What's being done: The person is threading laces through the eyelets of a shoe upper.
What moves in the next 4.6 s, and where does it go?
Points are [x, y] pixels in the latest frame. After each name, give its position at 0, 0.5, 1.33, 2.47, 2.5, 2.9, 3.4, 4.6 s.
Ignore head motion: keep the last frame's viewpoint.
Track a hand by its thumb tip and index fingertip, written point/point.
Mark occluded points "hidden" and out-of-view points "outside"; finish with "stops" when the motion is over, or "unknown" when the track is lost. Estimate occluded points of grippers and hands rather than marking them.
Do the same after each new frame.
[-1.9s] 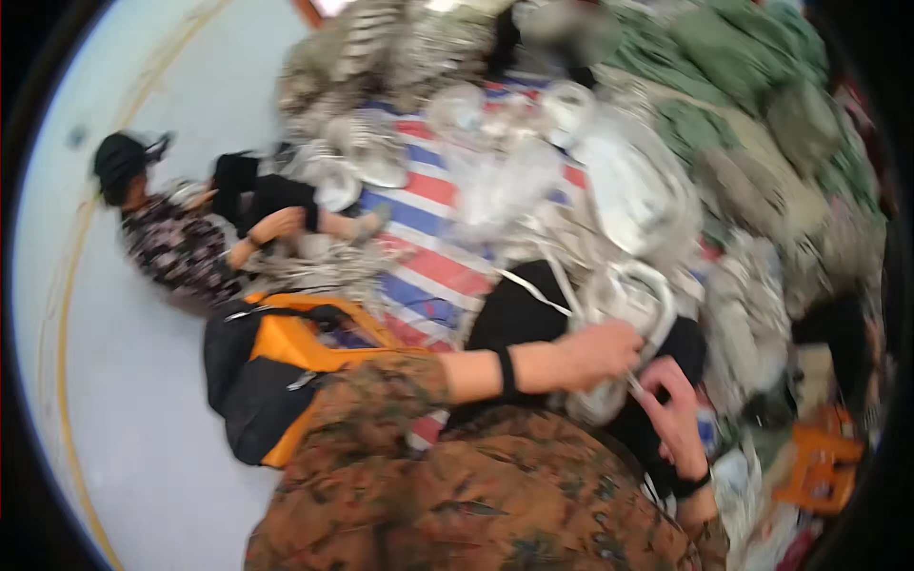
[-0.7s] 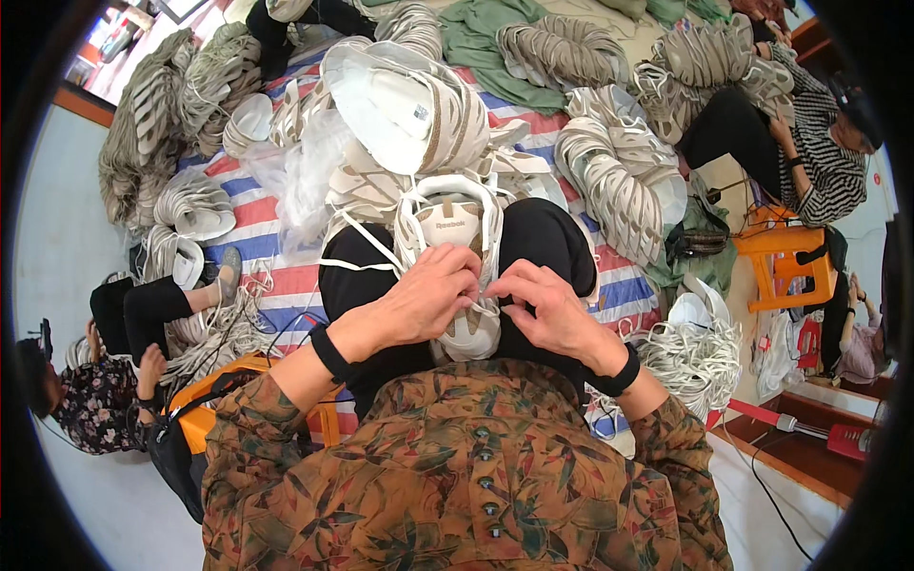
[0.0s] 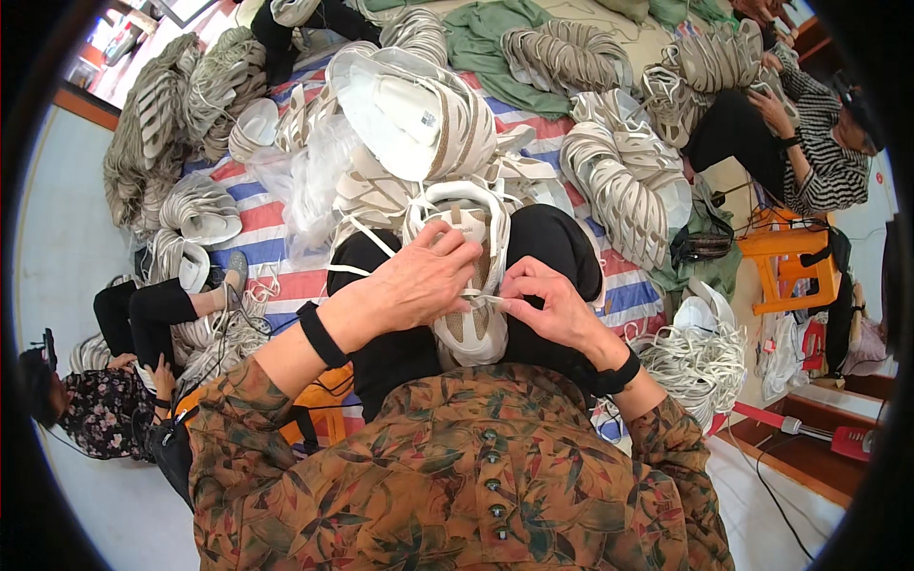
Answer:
white shoelace: [477, 297] [465, 286] [450, 278] [381, 263] [386, 294] [456, 293] [480, 296] [443, 302]
left hand: [454, 299]/[455, 278] [418, 237]/[425, 229] [430, 251]/[421, 253] [68, 177]/[76, 171] [60, 187]/[68, 174] [89, 278]/[92, 265] [192, 229]/[192, 214] [415, 290]/[424, 293]
right hand: [504, 307]/[506, 302] [502, 300]/[504, 301] [467, 229]/[474, 185] [428, 303]/[432, 293] [424, 310]/[431, 302] [823, 214]/[813, 222] [772, 319]/[769, 314] [461, 284]/[462, 283]

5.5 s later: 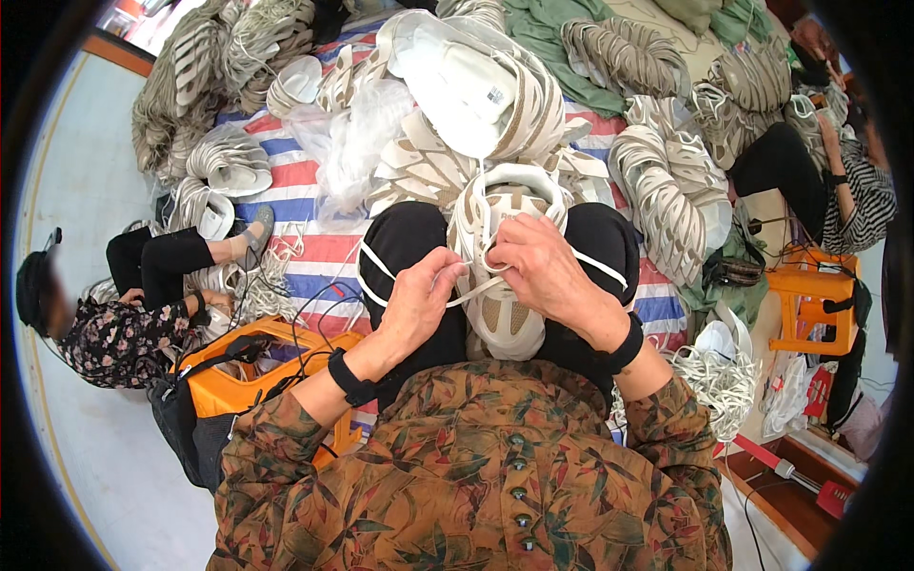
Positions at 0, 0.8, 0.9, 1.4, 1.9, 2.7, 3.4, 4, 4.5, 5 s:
white shoelace: [483, 285] [487, 280] [492, 275] [503, 252] [511, 269] [589, 227] [512, 287] [512, 277] [517, 275] [533, 285]
left hand: [459, 273]/[458, 272] [477, 283]/[465, 286] [487, 279]/[479, 286] [501, 276]/[489, 274] [504, 278]/[513, 225] [475, 287]/[473, 251] [490, 300]/[481, 285] [479, 275]/[476, 279] [477, 305]/[486, 270] [504, 274]/[510, 254]
right hand: [508, 270]/[499, 266] [510, 269]/[503, 265] [513, 271]/[505, 264] [514, 275]/[511, 266] [515, 272]/[502, 245] [784, 157]/[786, 154] [537, 285]/[541, 276] [546, 253]/[546, 264] [672, 195]/[679, 208] [676, 185]/[657, 196]

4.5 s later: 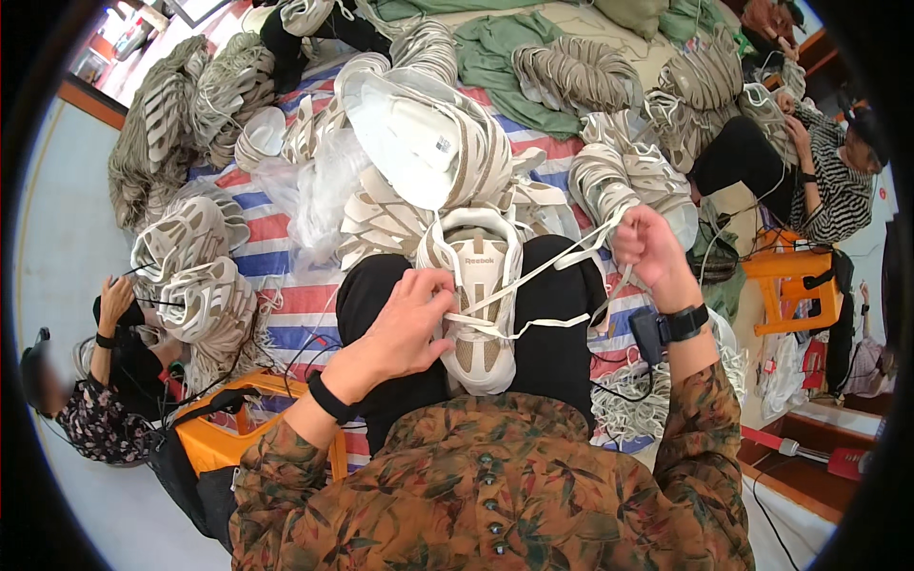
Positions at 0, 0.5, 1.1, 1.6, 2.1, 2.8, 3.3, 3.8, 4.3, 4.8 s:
white shoelace: [483, 314] [498, 323] [487, 320] [488, 315] [488, 315] [472, 318] [484, 324] [483, 326] [489, 297] [484, 260]
left hand: [448, 347]/[451, 314] [469, 316]/[471, 298] [491, 277]/[485, 271] [494, 271]/[486, 269] [489, 258]/[486, 265] [333, 275]/[317, 280] unknown
right hand: [627, 213]/[635, 226] [628, 206]/[610, 219] [521, 327]/[526, 344] [508, 302]/[511, 302] [557, 313]/[563, 329] [584, 282]/[578, 283] [523, 318]/[525, 314] [514, 325]/[518, 320] [497, 312]/[498, 305] [493, 268]/[498, 266]

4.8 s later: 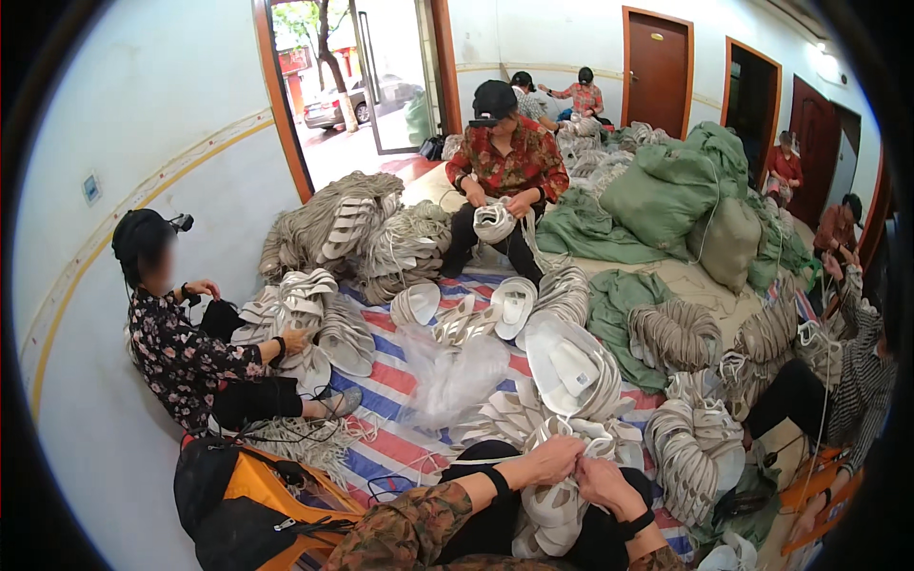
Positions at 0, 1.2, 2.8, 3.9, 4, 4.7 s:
white shoelace: [574, 468] [575, 500] [571, 500] stops
left hand: [570, 460]/[575, 455] [570, 487]/[578, 487] [555, 463]/[560, 459] [553, 486]/[574, 477] stops
right hand: [579, 474]/[582, 475] [589, 501]/[586, 501] [583, 509]/[593, 493] [592, 525]/[592, 518] [592, 525]/[592, 518] [580, 534]/[579, 530]

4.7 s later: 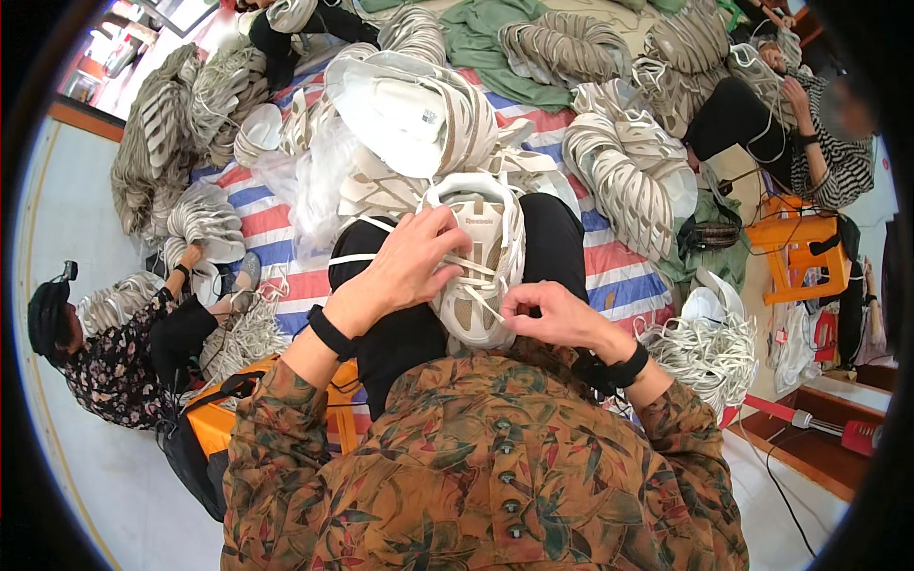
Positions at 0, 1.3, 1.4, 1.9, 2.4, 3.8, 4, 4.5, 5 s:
white shoelace: [477, 285] [487, 275] [489, 270] [495, 270] [490, 271] [472, 277] stops
left hand: [453, 273]/[464, 251] [465, 269]/[463, 262] [466, 270]/[463, 261] [475, 278]/[473, 272] [463, 270]/[470, 253] [464, 287]/[448, 274] [478, 307]/[452, 303] stops
right hand: [510, 319]/[508, 314] [522, 282]/[517, 278] [523, 271]/[519, 266] [523, 268]/[514, 256] [531, 257]/[535, 256] [503, 279]/[496, 270] [500, 285]/[498, 278] [500, 289]/[500, 282] [503, 281]/[500, 270]

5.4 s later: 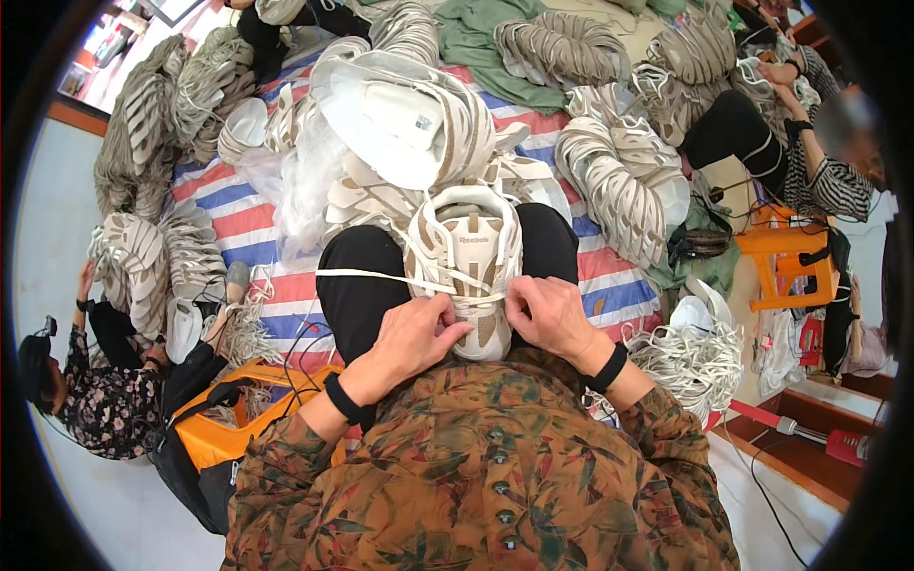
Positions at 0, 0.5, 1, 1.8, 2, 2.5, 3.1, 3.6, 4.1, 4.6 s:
white shoelace: [466, 294] [477, 300] [456, 285] [382, 297] [419, 343] [428, 314] [462, 302] [464, 279] [442, 273] [440, 274]
left hand: [467, 326]/[445, 319] [462, 282]/[461, 263] [426, 247]/[397, 243] [87, 175]/[100, 177] [67, 234]/[73, 217] [105, 315]/[107, 305] [116, 268]/[117, 270] [413, 258]/[411, 254] [429, 281]/[425, 276] [433, 281]/[421, 273]
right hand: [514, 302]/[518, 296] [493, 323]/[510, 296] [497, 321]/[510, 303] [442, 370]/[458, 370] [683, 302]/[676, 295] [782, 271]/[778, 269] [760, 327]/[756, 322] [600, 208]/[585, 203] [454, 261]/[445, 252] [451, 274]/[445, 267]

